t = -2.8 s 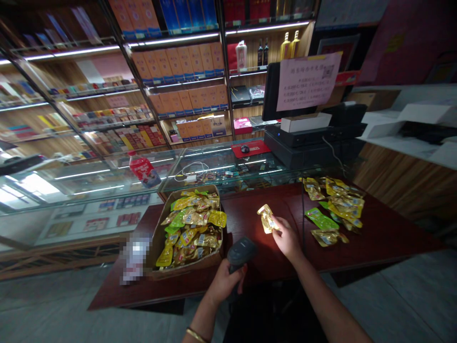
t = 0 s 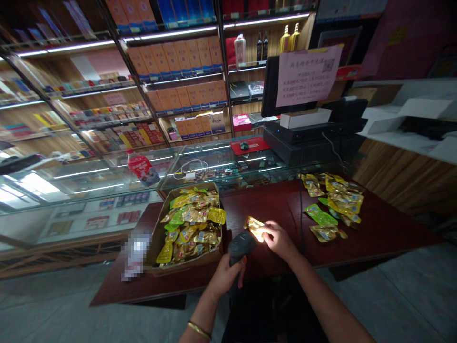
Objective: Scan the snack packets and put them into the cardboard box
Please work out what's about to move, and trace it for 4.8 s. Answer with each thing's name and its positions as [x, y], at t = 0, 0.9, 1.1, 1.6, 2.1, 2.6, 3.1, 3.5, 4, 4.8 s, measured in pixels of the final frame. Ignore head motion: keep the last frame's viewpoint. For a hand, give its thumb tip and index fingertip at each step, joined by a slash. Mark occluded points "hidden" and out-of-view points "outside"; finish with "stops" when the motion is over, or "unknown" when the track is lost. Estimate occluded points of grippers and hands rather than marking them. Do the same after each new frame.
black handheld barcode scanner: [241, 246] [250, 244] [250, 242] [238, 245] [230, 242] [238, 242] [240, 247] [244, 252] [243, 249] [238, 248]
gold snack packet: [256, 229] [263, 216] [262, 216] [267, 216] [196, 217] hidden hidden hidden hidden hidden
gold snack packet: [325, 232] [325, 232] [325, 232] [325, 232] [325, 232] [320, 230] [265, 225] [263, 226] [263, 226] hidden
left hand: [247, 259]/[245, 266] [258, 259]/[253, 264] [258, 257]/[253, 261] [248, 251]/[244, 259] [246, 253]/[243, 264] [247, 250]/[242, 260] [248, 259]/[244, 265] [249, 267]/[246, 272] [248, 266]/[246, 269] [246, 261]/[243, 267]
right hand: [266, 233]/[258, 230] [265, 228]/[262, 216] [266, 230]/[261, 218] [267, 223]/[267, 211] [223, 234]/[215, 224] [318, 231]/[333, 221] [267, 228]/[263, 220] [263, 235]/[261, 214] [264, 233]/[265, 214] [238, 202]/[237, 193]

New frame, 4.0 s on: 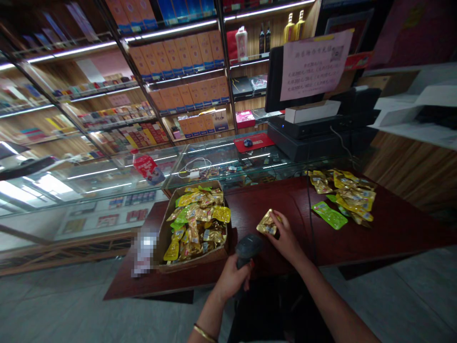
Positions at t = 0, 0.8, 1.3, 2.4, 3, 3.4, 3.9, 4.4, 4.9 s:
black handheld barcode scanner: [248, 248] [243, 247] [243, 245] [239, 248] stops
green snack packet: [329, 215] [329, 215] hidden [267, 228] [249, 206] [192, 199] stops
gold snack packet: [320, 183] [320, 183] [320, 183] [320, 183] [320, 183] [320, 183] [316, 180] [271, 216] [271, 217]
left hand: [254, 265]/[251, 268] [251, 260]/[248, 265] [251, 257]/[248, 264] [247, 260]/[246, 264] [248, 257]/[246, 262] [244, 257]/[244, 262] [244, 256]/[245, 261] [247, 256]/[246, 260] [247, 257]/[248, 257]
right hand: [269, 231]/[270, 212] [242, 200]/[241, 191] unknown

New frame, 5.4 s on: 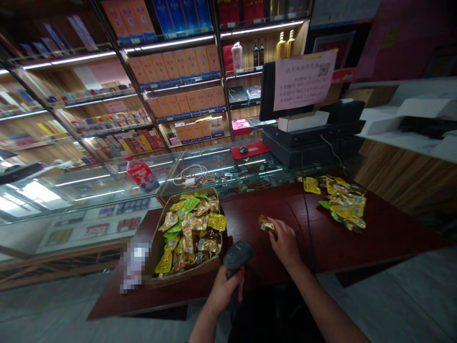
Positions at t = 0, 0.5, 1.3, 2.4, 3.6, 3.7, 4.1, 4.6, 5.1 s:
gold snack packet: [266, 224] [236, 207] hidden hidden hidden hidden hidden hidden hidden
yellow snack packet: hidden hidden [308, 183] [270, 224] [272, 225] [265, 218] [206, 195] stops
yellow snack packet: [311, 186] [311, 186] [311, 186] [311, 186] [311, 186] [311, 186] [311, 186] [288, 189] [265, 221]
right hand: [272, 231]/[266, 219] [244, 209]/[247, 199] [289, 190]/[302, 184] [277, 233]/[274, 218] [275, 231]/[273, 218] [268, 225]/[268, 213] [213, 196]/[214, 188] [278, 198]/[284, 192] [269, 229]/[269, 218]

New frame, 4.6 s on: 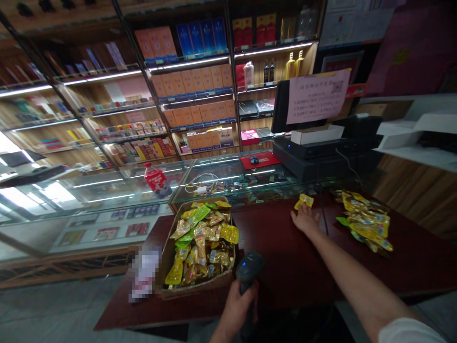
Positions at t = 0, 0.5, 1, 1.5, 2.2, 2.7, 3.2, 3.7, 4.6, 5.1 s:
yellow snack packet: [304, 202] [280, 234] [280, 239] [280, 241] [279, 241] [278, 241] [278, 241] [278, 242] [281, 238] [233, 212]
right hand: [292, 210]/[298, 205] [284, 243]/[283, 231] [284, 245]/[281, 228] [283, 248]/[278, 234] [283, 248]/[278, 233] [282, 249]/[278, 234] [282, 249]/[278, 235] [283, 250]/[278, 236] [283, 243]/[286, 228] [235, 216]/[234, 201]

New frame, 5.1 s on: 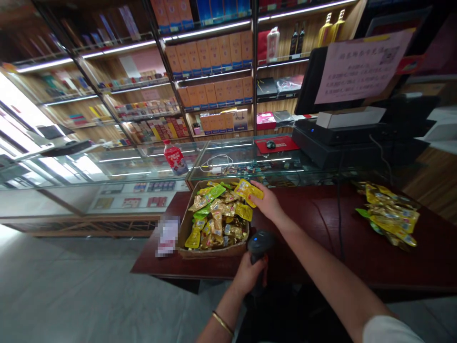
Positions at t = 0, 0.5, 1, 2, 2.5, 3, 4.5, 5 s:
yellow snack packet: [248, 191] [224, 199] stops
green snack packet: [363, 212] [363, 212] [361, 213] [302, 223] [324, 211] [308, 209] [292, 234] [304, 231]
yellow snack packet: hidden hidden hidden [319, 226] [338, 228] [363, 229] stops
yellow snack packet: hidden hidden hidden [329, 211] [355, 213] [358, 215] stops
bunch of gold snack packets: hidden hidden hidden [311, 212] [331, 199] stops
right hand: [250, 195]/[249, 181] [291, 195]/[297, 186] [365, 197]/[379, 197] [315, 238]/[316, 222] [336, 222]/[333, 215] [317, 218]/[311, 211] [293, 239]/[296, 229] [305, 235]/[307, 225]

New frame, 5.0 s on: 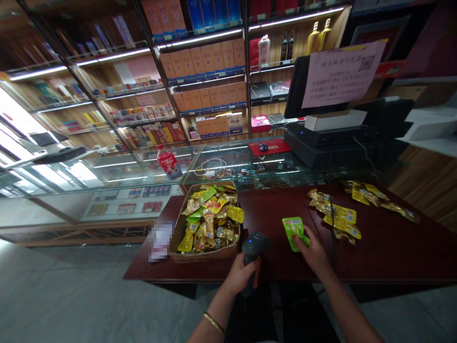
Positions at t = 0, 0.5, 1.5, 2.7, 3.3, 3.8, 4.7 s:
green snack packet: [294, 232] [213, 213] [186, 241] stops
gold snack packet: [345, 236] [345, 236] [338, 225] [285, 213] [280, 223] [279, 223] [195, 229]
yellow snack packet: [344, 226] [344, 226] [323, 217] [308, 214] stops
right hand: [294, 236]/[298, 226] [220, 219]/[211, 203] [314, 230]/[316, 221] [293, 217]/[289, 209] [291, 225]/[285, 216] [292, 224]/[287, 217] [250, 211]/[243, 205]

